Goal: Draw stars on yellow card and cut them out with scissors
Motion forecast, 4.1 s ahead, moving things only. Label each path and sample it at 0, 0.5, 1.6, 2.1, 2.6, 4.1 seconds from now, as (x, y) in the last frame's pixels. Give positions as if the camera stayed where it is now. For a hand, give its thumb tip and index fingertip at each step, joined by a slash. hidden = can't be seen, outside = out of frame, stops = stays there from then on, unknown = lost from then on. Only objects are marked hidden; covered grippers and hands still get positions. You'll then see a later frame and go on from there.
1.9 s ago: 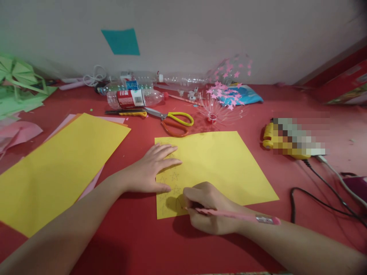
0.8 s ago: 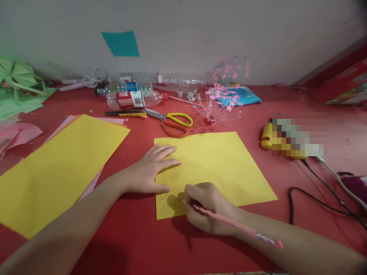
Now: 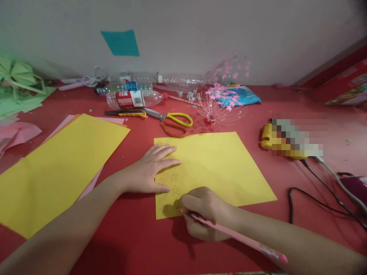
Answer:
pink pencil: (232, 233) (229, 227) (216, 189) (190, 187) (194, 219) (228, 157)
yellow card with drawn stars: (206, 171) (206, 171) (206, 171) (206, 171) (206, 171) (211, 187)
left hand: (168, 191)/(180, 164) (168, 190)/(179, 164) (164, 155)/(169, 150) (155, 143)/(158, 142) (152, 139)/(168, 136) (163, 161)/(170, 155)
right hand: (194, 218)/(193, 220) (191, 217)/(191, 222) (191, 172)/(185, 169) (181, 180)/(175, 171) (175, 201)/(163, 193) (205, 146)/(197, 156)

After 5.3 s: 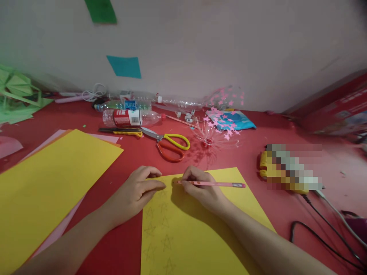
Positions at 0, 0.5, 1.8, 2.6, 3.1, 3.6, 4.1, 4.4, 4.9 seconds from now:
pink pencil: (211, 184) (211, 184) (214, 182) (212, 185) (208, 189) (213, 189) (214, 190) (212, 194) (210, 194)
left hand: (161, 192)/(166, 188) (160, 194)/(167, 188) (153, 188)/(168, 189) stops

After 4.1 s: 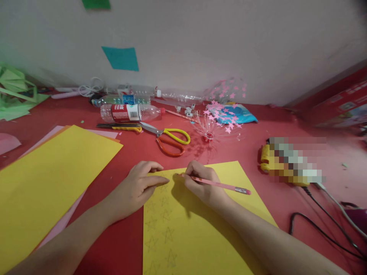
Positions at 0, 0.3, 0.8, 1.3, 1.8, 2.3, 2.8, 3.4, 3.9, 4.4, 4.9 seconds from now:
pink pencil: (214, 183) (212, 188) (210, 187) (218, 183) (214, 192) (214, 189) (215, 188) (219, 187) (215, 190) (211, 196) (218, 194)
right hand: (188, 178)/(191, 180) (185, 181)/(188, 185) (182, 181)/(186, 186) (189, 182)/(186, 180) (184, 190)/(188, 194) (185, 188)/(188, 191) (185, 182)/(190, 187) (190, 189)/(195, 191) (187, 189)/(191, 191) (182, 188)/(184, 193) (187, 187)/(191, 191)

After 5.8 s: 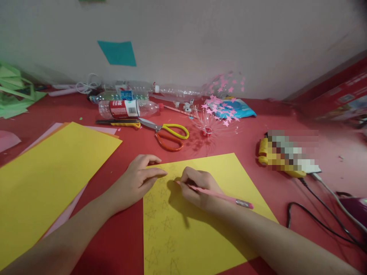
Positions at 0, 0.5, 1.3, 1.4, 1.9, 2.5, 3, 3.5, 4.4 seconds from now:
left hand: (156, 175)/(167, 175) (158, 177)/(167, 175) (161, 182)/(164, 172) stops
right hand: (184, 184)/(187, 189) (181, 180)/(186, 186) (185, 191)/(185, 193) (185, 192)/(185, 194) (183, 185)/(186, 187) (187, 189)/(190, 189) (188, 191)/(190, 192) (183, 189)/(183, 192) (188, 188)/(190, 191)

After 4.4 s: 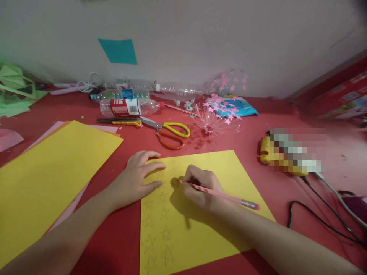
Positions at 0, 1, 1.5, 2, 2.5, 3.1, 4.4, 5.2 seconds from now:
pink pencil: (218, 194) (216, 204) (229, 183) (215, 193) (214, 196) (218, 195) (214, 197) (221, 198)
left hand: (162, 181)/(164, 170) (163, 182)/(164, 170) (161, 179)/(164, 168) (164, 188)/(164, 166) stops
right hand: (189, 187)/(191, 189) (188, 194)/(183, 197) (188, 175)/(191, 180) (189, 195)/(187, 197) (188, 199)/(188, 201) (187, 190)/(189, 193) (186, 196)/(186, 198) (189, 195)/(192, 196)

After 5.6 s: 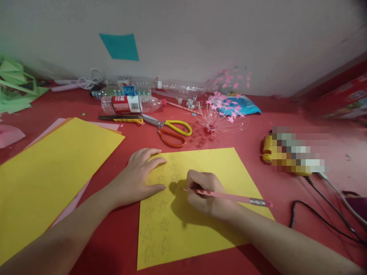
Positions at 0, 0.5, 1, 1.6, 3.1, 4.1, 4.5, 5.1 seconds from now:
pink pencil: (227, 196) (221, 205) (219, 203) (220, 202) (220, 204) (224, 205) (217, 211) (221, 212)
yellow card with drawn stars: (202, 196) (202, 196) (202, 196) (197, 190) stops
right hand: (193, 193)/(195, 193) (190, 199)/(192, 202) (187, 199)/(190, 203) (186, 200)/(183, 200) (187, 199)/(189, 200) (190, 205)/(193, 206) (185, 203)/(184, 208) (188, 204)/(188, 205)

